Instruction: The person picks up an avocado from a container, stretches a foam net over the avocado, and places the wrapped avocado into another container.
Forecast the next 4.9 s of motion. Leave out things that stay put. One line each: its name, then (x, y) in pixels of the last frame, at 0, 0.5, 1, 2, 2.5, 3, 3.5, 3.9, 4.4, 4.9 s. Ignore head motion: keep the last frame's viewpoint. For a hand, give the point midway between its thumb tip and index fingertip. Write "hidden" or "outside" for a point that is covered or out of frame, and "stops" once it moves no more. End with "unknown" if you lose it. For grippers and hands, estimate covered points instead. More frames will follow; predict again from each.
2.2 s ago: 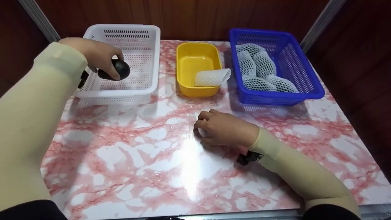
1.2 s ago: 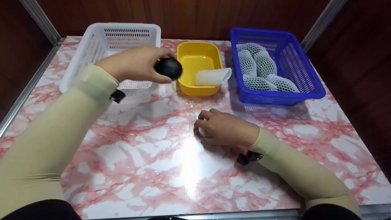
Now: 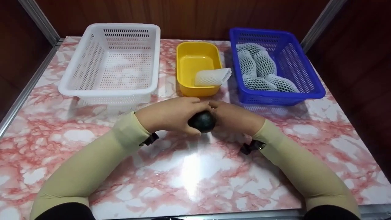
white foam net sleeve: (213, 77) (213, 77) (213, 77) (213, 77) (213, 77) (213, 77) (219, 79) (219, 77) (218, 74) (214, 66)
left hand: (209, 121) (209, 126) (208, 125) (208, 122) (217, 82) (216, 73) (215, 82) (216, 79) (214, 76) (211, 70)

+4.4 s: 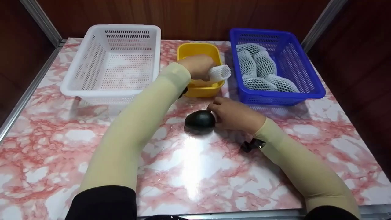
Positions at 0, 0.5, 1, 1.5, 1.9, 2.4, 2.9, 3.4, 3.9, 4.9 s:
white foam net sleeve: (217, 74) (213, 66) (205, 67) (186, 100) (167, 113) (168, 121) (166, 124) (164, 128) (166, 127) (172, 126)
left hand: (214, 76) (211, 70) (201, 72) (182, 99) (162, 113) (166, 121) (173, 117) (166, 117) (174, 119) (179, 122)

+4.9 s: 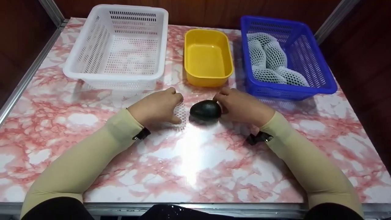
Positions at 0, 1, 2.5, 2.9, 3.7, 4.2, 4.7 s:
white foam net sleeve: (178, 115) (179, 115) (187, 111) (190, 111) (195, 110) stops
left hand: (184, 111) (183, 111) (191, 113) (196, 115) (207, 111) (194, 112) (196, 112)
right hand: (220, 110) (210, 110) (205, 111) (205, 110) (206, 109) stops

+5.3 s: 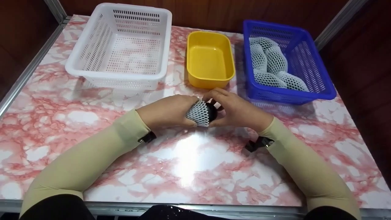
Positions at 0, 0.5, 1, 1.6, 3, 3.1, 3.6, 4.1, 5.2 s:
dark green avocado: (203, 113) (203, 115) (201, 115) (200, 116) (199, 114) (199, 115) (199, 114) (198, 116) (224, 77)
white foam net sleeve: (198, 114) (198, 116) (200, 116) (200, 116) (203, 114) (203, 114) (200, 114) (198, 116) (223, 75)
left hand: (200, 117) (197, 118) (203, 119) (194, 120) (197, 120) (198, 120) (199, 119) (197, 119) (186, 119)
right hand: (210, 112) (216, 112) (214, 112) (217, 115) (220, 113) (220, 112) (206, 106) (198, 118) (230, 69)

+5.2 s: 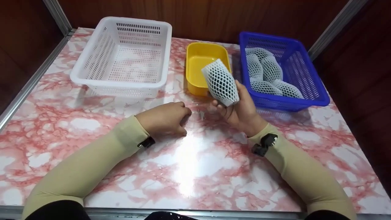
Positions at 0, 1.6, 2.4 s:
dark green avocado: (222, 85) (200, 114) (279, 40)
white foam net sleeve: (221, 83) (195, 117) (278, 39)
right hand: (227, 78) (201, 118) (281, 39)

